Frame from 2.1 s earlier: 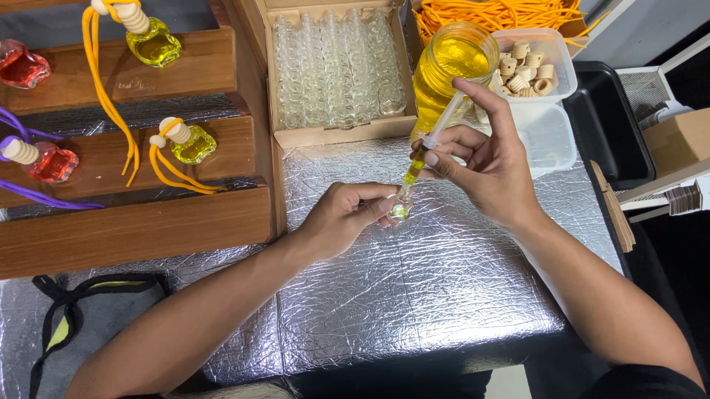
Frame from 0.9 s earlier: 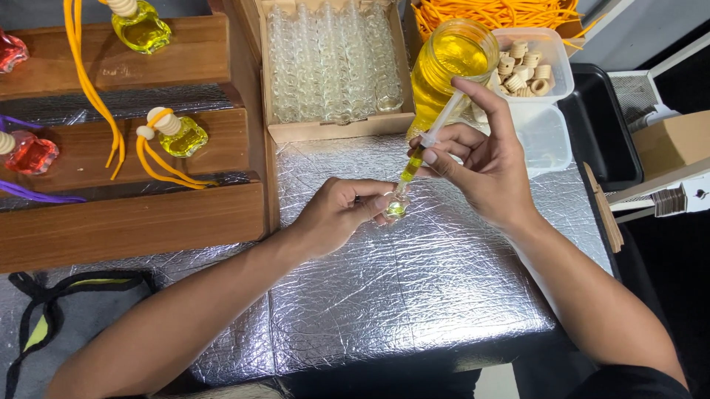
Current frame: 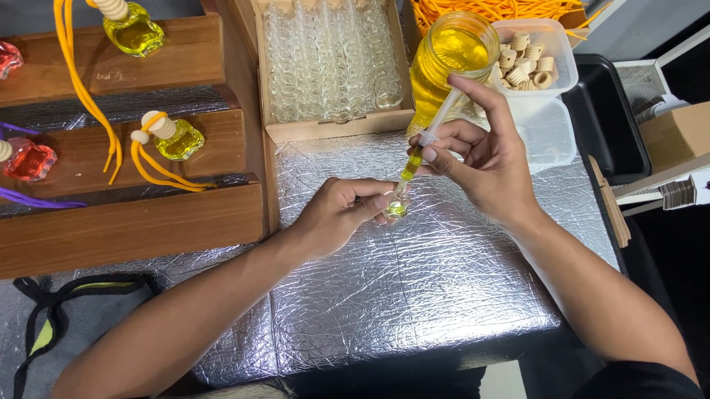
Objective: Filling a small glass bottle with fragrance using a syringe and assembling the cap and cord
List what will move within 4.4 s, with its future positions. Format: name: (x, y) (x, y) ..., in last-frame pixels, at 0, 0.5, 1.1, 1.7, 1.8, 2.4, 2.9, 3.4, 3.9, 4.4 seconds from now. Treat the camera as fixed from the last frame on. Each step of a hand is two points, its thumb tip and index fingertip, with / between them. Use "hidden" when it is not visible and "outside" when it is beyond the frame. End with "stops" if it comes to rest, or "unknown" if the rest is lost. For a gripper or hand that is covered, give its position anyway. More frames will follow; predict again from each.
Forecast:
right hand: (425, 157)/(454, 82) (426, 158)/(452, 83) (426, 159)/(452, 83) (425, 159)/(451, 86) (426, 160)/(449, 85) (426, 161)/(448, 90) (425, 161)/(446, 91) stops

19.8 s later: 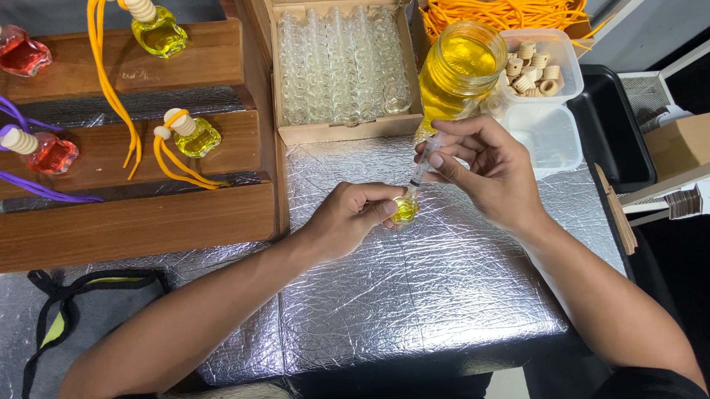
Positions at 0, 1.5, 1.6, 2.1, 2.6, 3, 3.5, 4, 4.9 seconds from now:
clear plastic syringe: (424, 162) (497, 27) (497, 30) (486, 67) (493, 63) (494, 62) (491, 62) (485, 65) (484, 68)
small clear glass bottle: (404, 209) (400, 193) stops
left hand: (397, 211)/(408, 191) (390, 200)/(405, 176) stops
right hand: (435, 166)/(438, 133) (519, 29)/(545, 19) (514, 27)/(533, 19) (527, 58)/(507, 58) (517, 47)/(511, 42) (522, 50)/(509, 43) (528, 51)/(507, 51) (510, 49)/(503, 54) (505, 55)/(495, 64)

